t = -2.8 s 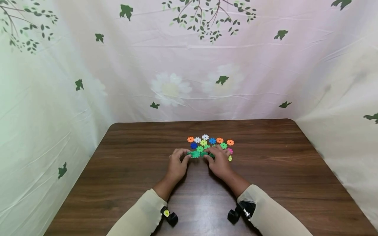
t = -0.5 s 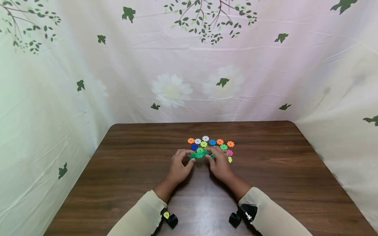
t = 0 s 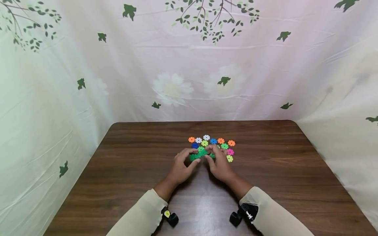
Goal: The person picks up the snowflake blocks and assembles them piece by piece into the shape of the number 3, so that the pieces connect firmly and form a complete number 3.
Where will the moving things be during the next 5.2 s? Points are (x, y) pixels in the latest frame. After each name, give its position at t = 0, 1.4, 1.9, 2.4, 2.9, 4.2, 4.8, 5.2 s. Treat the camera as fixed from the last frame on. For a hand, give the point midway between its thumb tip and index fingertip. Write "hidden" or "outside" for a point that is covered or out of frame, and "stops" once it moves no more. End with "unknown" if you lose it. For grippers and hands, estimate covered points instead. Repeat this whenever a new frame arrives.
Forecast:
dark green snowflake block: (197, 157) (193, 157) (194, 157) (194, 157) (194, 157) (196, 168) hidden hidden
dark green snowflake block: (202, 153) (198, 153) (199, 152) (199, 152) (198, 153) (201, 163) stops
left hand: (201, 156) (200, 154) (201, 154) (201, 154) (201, 155) (204, 165) (204, 163) (206, 162)
right hand: (208, 154) (214, 154) (215, 154) (215, 154) (215, 156) (215, 158) stops

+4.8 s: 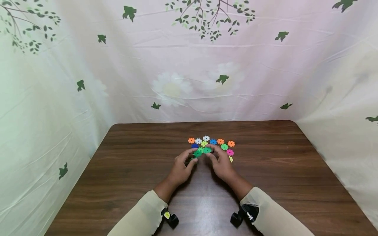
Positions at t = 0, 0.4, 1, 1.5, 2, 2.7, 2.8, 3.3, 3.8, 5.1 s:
dark green snowflake block: (207, 151) (207, 150) (207, 149) (207, 149) (200, 145) (197, 148) stops
right hand: (209, 151) (208, 150) (208, 149) (207, 149) (212, 144) (218, 143) (218, 143) (222, 146) stops

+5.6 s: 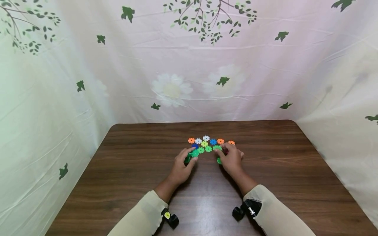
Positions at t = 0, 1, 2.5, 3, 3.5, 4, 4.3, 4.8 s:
light green snowflake block: (219, 148) (211, 149) (205, 155) (205, 156) (205, 155) (201, 153) (197, 151) (195, 150)
left hand: (200, 153) (200, 155) (203, 159) (205, 160) (204, 158) (201, 156) (199, 153) (198, 154)
right hand: (220, 151) (215, 153) (208, 159) (208, 161) (207, 159) (211, 154) (217, 149) (223, 148)

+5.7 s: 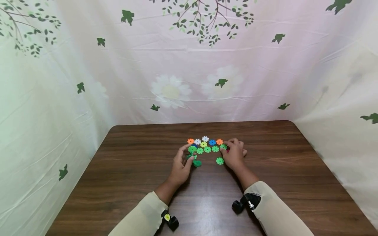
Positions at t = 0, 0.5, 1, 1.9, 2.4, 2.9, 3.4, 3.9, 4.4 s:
light green snowflake block: (193, 149) (192, 150) (193, 150) (194, 150) (195, 150) (197, 151) (199, 152) stops
light green snowflake block: (223, 147) (223, 147) (224, 147) (219, 142) (213, 146) (207, 147) (205, 148) (205, 150) (204, 151)
right hand: (225, 146) (225, 147) (225, 147) (221, 143) (215, 146) (210, 147) (208, 148) (207, 150) (206, 151)

